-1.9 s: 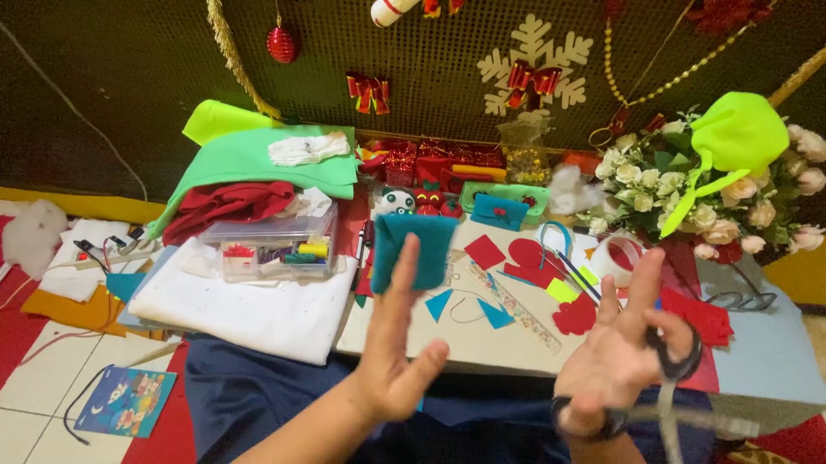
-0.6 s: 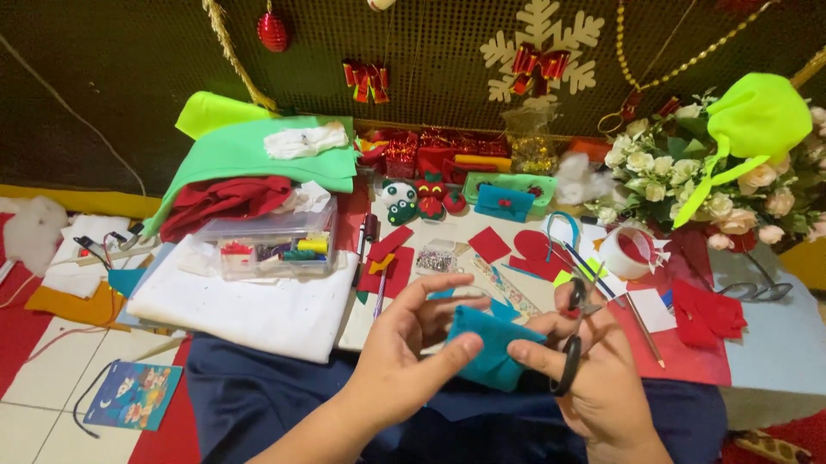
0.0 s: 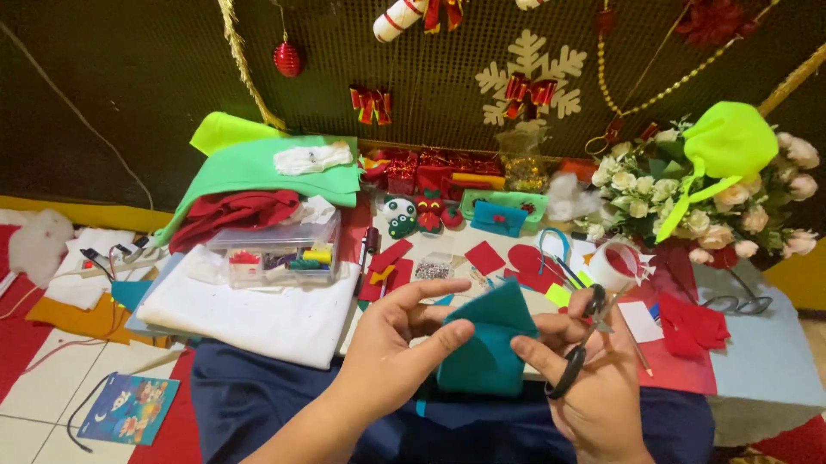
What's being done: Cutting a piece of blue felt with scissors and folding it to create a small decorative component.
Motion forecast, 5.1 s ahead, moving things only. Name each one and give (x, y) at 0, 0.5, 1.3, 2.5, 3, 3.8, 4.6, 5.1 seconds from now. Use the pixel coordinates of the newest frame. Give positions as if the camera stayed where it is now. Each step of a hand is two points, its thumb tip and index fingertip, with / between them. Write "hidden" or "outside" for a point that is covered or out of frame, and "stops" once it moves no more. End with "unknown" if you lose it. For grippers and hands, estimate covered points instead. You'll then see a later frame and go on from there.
teal folded felt pouch: (485, 342) (509, 395) outside outside outside outside outside outside
black-handled scissors: (583, 338) (649, 369) outside outside outside outside outside outside
left hand: (464, 335)/(468, 287) (479, 407)/(490, 346) outside outside/(458, 463) outside outside outside outside
right hand: (529, 348)/(570, 304) (575, 392)/(610, 319) outside outside outside outside/(656, 448) outside/(621, 418) outside/(629, 428)

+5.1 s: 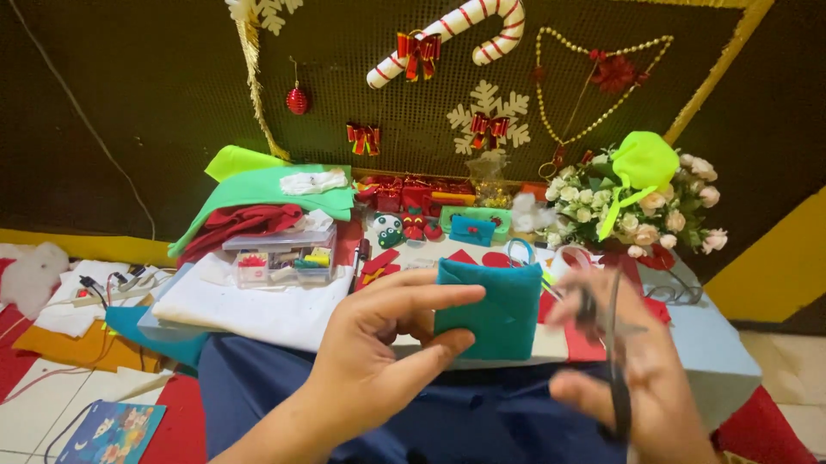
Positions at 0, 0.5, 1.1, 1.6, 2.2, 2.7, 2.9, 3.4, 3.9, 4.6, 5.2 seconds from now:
teal folded felt pouch: (490, 309) (504, 304) (508, 303) (506, 304) (504, 303) (478, 293) (469, 314) (450, 306) (451, 318) (448, 323) (444, 310)
black-handled scissors: (607, 348) (535, 390) (533, 379) (531, 380) (531, 377) (533, 334) (534, 324) (552, 294) (496, 305) (499, 313) (499, 313)
left hand: (462, 346)/(475, 302) (484, 358)/(488, 298) (489, 360)/(487, 300) (490, 357)/(488, 298) (487, 358)/(485, 298) (459, 326)/(464, 275) (450, 339)/(463, 298) (434, 330)/(447, 291) (438, 327)/(451, 301) (438, 330)/(441, 272) (439, 316)/(447, 298)
right hand: (547, 388)/(555, 285) (492, 435)/(523, 431) (489, 422)/(518, 414) (486, 420)/(519, 419) (490, 414)/(528, 416) (523, 329)/(526, 334) (540, 301)/(523, 306) (514, 313)/(540, 287) (482, 326)/(497, 301) (489, 291)/(494, 290) (463, 312)/(488, 296)

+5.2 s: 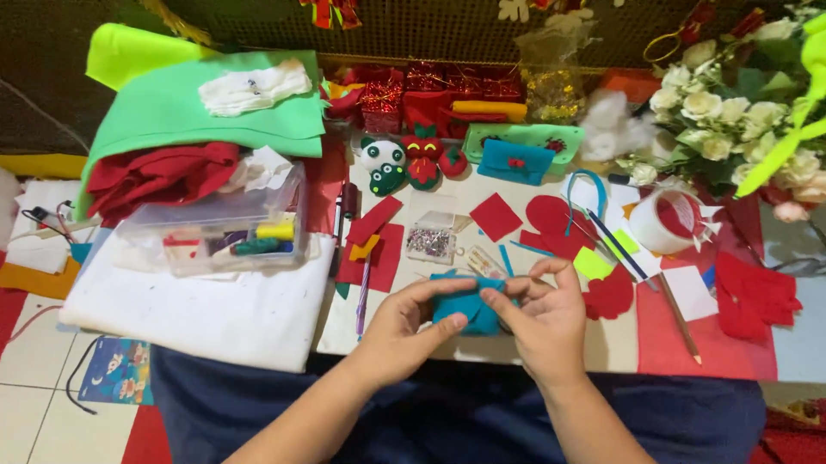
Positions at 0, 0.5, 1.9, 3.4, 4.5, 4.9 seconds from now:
teal folded felt pouch: (467, 305) (468, 279) (440, 288) (453, 246) stops
small yellow felt piece: (364, 247) (364, 247) (364, 247) (375, 221) (459, 294) (461, 306)
teal felt triangle scrap: hidden hidden (449, 272) (491, 262) stops
left hand: (460, 326)/(472, 290) (448, 285)/(437, 239) (416, 318)/(418, 321) (365, 242)/(354, 223) (445, 297)/(445, 278) (459, 316)/(456, 302)
right hand: (495, 300)/(534, 275) (496, 287)/(523, 260) (468, 317)/(461, 318) (545, 312)/(634, 251) (484, 312)/(502, 275) (479, 328)/(495, 284)

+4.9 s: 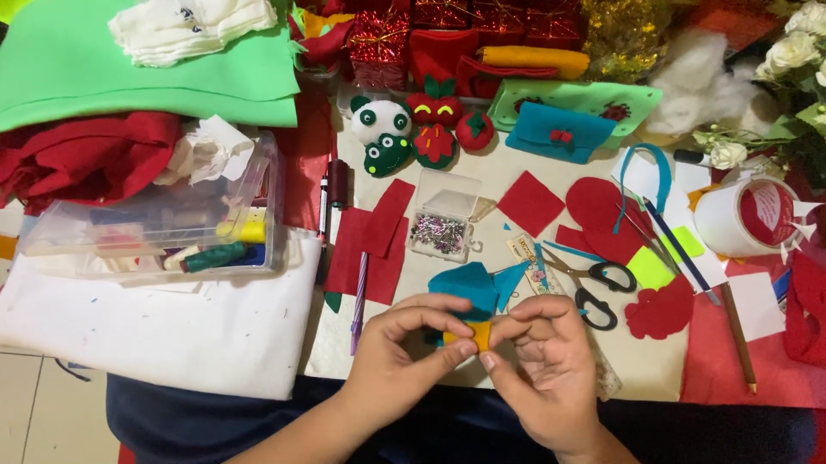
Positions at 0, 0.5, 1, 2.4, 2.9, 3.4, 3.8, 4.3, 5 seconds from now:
black-handled scissors: (587, 282) (587, 282) (587, 282) (587, 282) (587, 282) (588, 283) (619, 275) (694, 292) (533, 333)
small yellow felt piece: (470, 336) (476, 329) (471, 340) (474, 350) (462, 327) (453, 328) (450, 325) (451, 319) (464, 341)
teal felt triangle scrap: (552, 312) (552, 312) (552, 312) (552, 312) (552, 312) (552, 312) (568, 312) (565, 283) (565, 283)
left hand: (467, 355)/(464, 338) (384, 277)/(332, 313) (475, 356)/(471, 336) (467, 355)/(461, 304) (464, 351)/(470, 329) (468, 364)/(454, 316) (446, 328)/(432, 296) (452, 330)/(433, 313) (465, 355)/(440, 312)
right hand: (491, 363)/(515, 314) (507, 347)/(526, 303) (497, 359)/(527, 310) (480, 353)/(492, 357) (545, 311)/(574, 271) (601, 319)/(623, 271) (615, 292)/(647, 271) (685, 284)/(709, 257) (489, 354)/(529, 310)

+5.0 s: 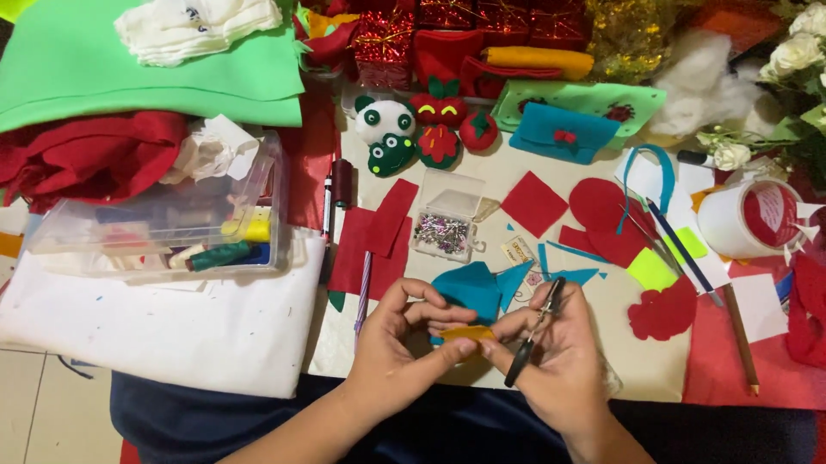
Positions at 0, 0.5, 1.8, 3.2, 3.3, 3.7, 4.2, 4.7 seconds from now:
black-handled scissors: (537, 329) (538, 326) (536, 325) (520, 355) (518, 353) (543, 335) (534, 336) (530, 328)
small yellow felt piece: (467, 335) (475, 342) (476, 339) (473, 340) (473, 340) (476, 351) (478, 367) (481, 342)
left hand: (469, 350)/(444, 307) (396, 269)/(344, 240) (430, 316)/(425, 256) (456, 339)/(460, 293) (454, 332)/(460, 292) (468, 341)/(457, 285) (468, 352)/(469, 302) (476, 364)/(462, 277)
right hand: (492, 349)/(532, 306) (497, 348)/(529, 293) (500, 344)/(531, 300) (498, 368)/(527, 334) (498, 369)/(526, 335) (501, 366)/(544, 309) (494, 379)/(534, 327) (499, 351)/(533, 306)

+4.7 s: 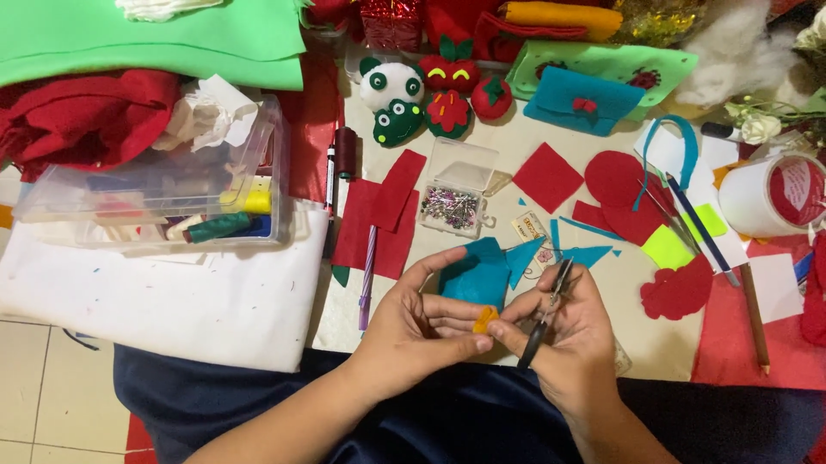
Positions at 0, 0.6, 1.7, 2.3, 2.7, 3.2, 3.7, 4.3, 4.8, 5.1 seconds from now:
black-handled scissors: (546, 313) (555, 327) (570, 337) (537, 360) (537, 360) (537, 360) (526, 360) (520, 355) (576, 277) (565, 264)
small yellow felt piece: (485, 321) (488, 313) (465, 303) (470, 337) (470, 337) (469, 337) (472, 341) (473, 341) (391, 239) (376, 241)
left hand: (480, 345)/(466, 253) (474, 333)/(480, 279) (451, 310)/(463, 305) (465, 356)/(482, 334) (463, 354)/(483, 332) (465, 354)/(482, 332) (469, 360)/(486, 336) (469, 361)/(486, 336) (388, 273)/(392, 207) (362, 272)/(357, 206)
right hand: (503, 331)/(540, 284) (495, 355)/(548, 298) (543, 385)/(568, 341) (527, 415)/(570, 383) (524, 413)/(570, 382) (526, 407)/(577, 387) (514, 408)/(565, 386) (514, 402)/(560, 385) (587, 309)/(614, 306) (578, 304)/(589, 289)

